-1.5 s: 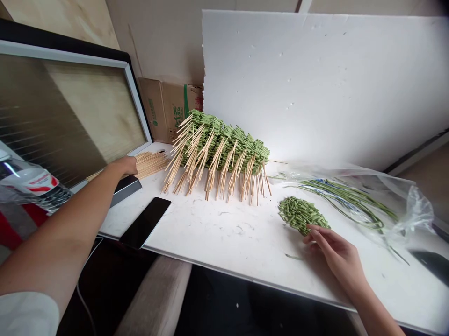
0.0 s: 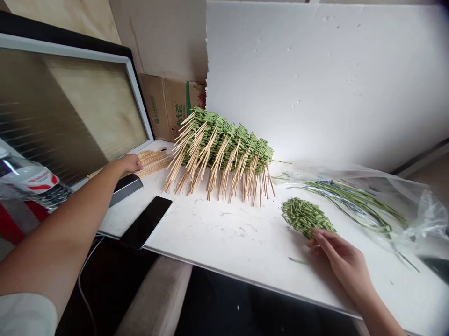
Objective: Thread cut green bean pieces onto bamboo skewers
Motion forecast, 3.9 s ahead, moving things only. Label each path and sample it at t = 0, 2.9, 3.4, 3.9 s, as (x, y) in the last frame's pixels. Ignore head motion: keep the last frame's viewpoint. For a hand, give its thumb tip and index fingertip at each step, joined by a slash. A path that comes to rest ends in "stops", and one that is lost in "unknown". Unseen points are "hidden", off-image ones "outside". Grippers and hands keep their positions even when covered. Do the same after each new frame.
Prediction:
right hand: (317, 236)/(310, 230) (320, 235)/(318, 235) (322, 235)/(320, 234) (309, 251)/(303, 248)

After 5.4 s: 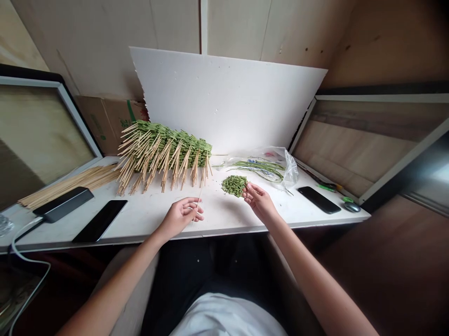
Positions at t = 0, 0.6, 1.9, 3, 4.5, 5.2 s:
bamboo skewer: (197, 208) (209, 204) (213, 204) (209, 203) (210, 211) (209, 215)
short green bean piece: (246, 185) (248, 181) (240, 193) (236, 194) (221, 202) (216, 207)
left hand: (201, 208)/(200, 200) (201, 212)/(204, 210) (199, 214)/(202, 213) (197, 209)/(201, 209) (204, 216)/(208, 220) (205, 217)/(209, 224)
right hand: (248, 186)/(245, 185) (250, 186)/(248, 182) (243, 191)/(244, 189) (242, 190)/(241, 190) (223, 206)/(222, 207) (217, 211)/(217, 210)

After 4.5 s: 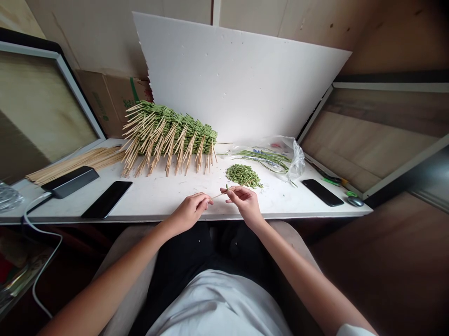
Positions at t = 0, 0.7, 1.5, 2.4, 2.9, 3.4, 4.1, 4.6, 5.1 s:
bamboo skewer: (216, 196) (215, 200) (183, 187) (170, 191) stops
short green bean piece: (227, 189) (221, 193) hidden hidden (181, 189) stops
long green bean: hidden hidden hidden (227, 145) (223, 146) (200, 173) (178, 185) stops
left hand: (209, 200)/(213, 205) (211, 201)/(214, 209) (174, 187)/(173, 189) (202, 156)/(205, 143) (201, 137)/(205, 145) (148, 141)/(152, 148) (218, 192)/(223, 186) (213, 188)/(217, 187) (219, 191)/(219, 191)

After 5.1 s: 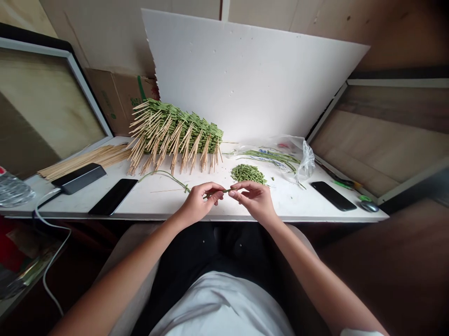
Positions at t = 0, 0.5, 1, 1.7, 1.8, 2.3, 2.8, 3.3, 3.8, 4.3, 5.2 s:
left hand: (225, 192)/(226, 191) (226, 193)/(225, 191) (226, 194)/(226, 193) (223, 191)/(225, 192) (222, 191)/(225, 190) (229, 194)/(227, 181) (224, 195)/(226, 193) (226, 198)/(226, 205) (220, 192)/(226, 191) stops
right hand: (231, 193)/(232, 189) (230, 193)/(230, 191) (230, 197)/(227, 194) (231, 191)/(231, 190) (231, 193)/(233, 192) (233, 192)/(228, 188) (229, 197)/(228, 193) (230, 199)/(229, 201) (236, 188)/(237, 192) (228, 195)/(226, 193) (235, 186)/(236, 187)

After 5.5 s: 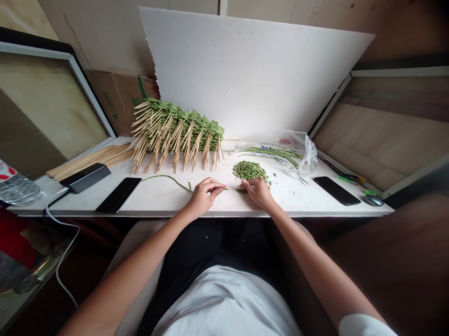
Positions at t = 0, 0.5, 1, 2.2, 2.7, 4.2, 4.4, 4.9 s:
long green bean: (179, 184) (181, 187) (179, 190) (179, 194) (184, 194) stops
right hand: (242, 181)/(242, 188) (230, 190)/(228, 189) (228, 192)/(225, 191) (242, 179)/(242, 185) (231, 188)/(229, 186) (239, 186)/(243, 189) (240, 182)/(242, 186) (229, 188)/(228, 187)

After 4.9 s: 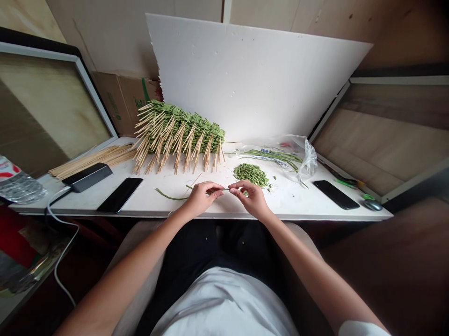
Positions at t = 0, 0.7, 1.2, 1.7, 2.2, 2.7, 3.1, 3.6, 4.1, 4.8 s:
long green bean: (185, 198) (184, 199) (184, 199) (187, 198) (189, 198) (186, 201) (184, 201) (190, 199) (192, 199) (210, 187)
left hand: (225, 192)/(225, 189) (223, 194)/(227, 198) (220, 188)/(224, 187) (224, 193)/(225, 187) (225, 193)/(227, 194) (223, 188)/(226, 193) (219, 185)/(226, 183) (227, 195)/(228, 188) (227, 194)/(228, 193) (222, 185)/(223, 188)
right hand: (230, 190)/(229, 189) (232, 192)/(231, 193) (239, 189)/(241, 190) (231, 190)/(229, 190) (229, 193)/(226, 194) (234, 191)/(233, 191) (241, 190)/(242, 191) (233, 195)/(231, 195) (230, 194)/(228, 193) (236, 187)/(236, 187)

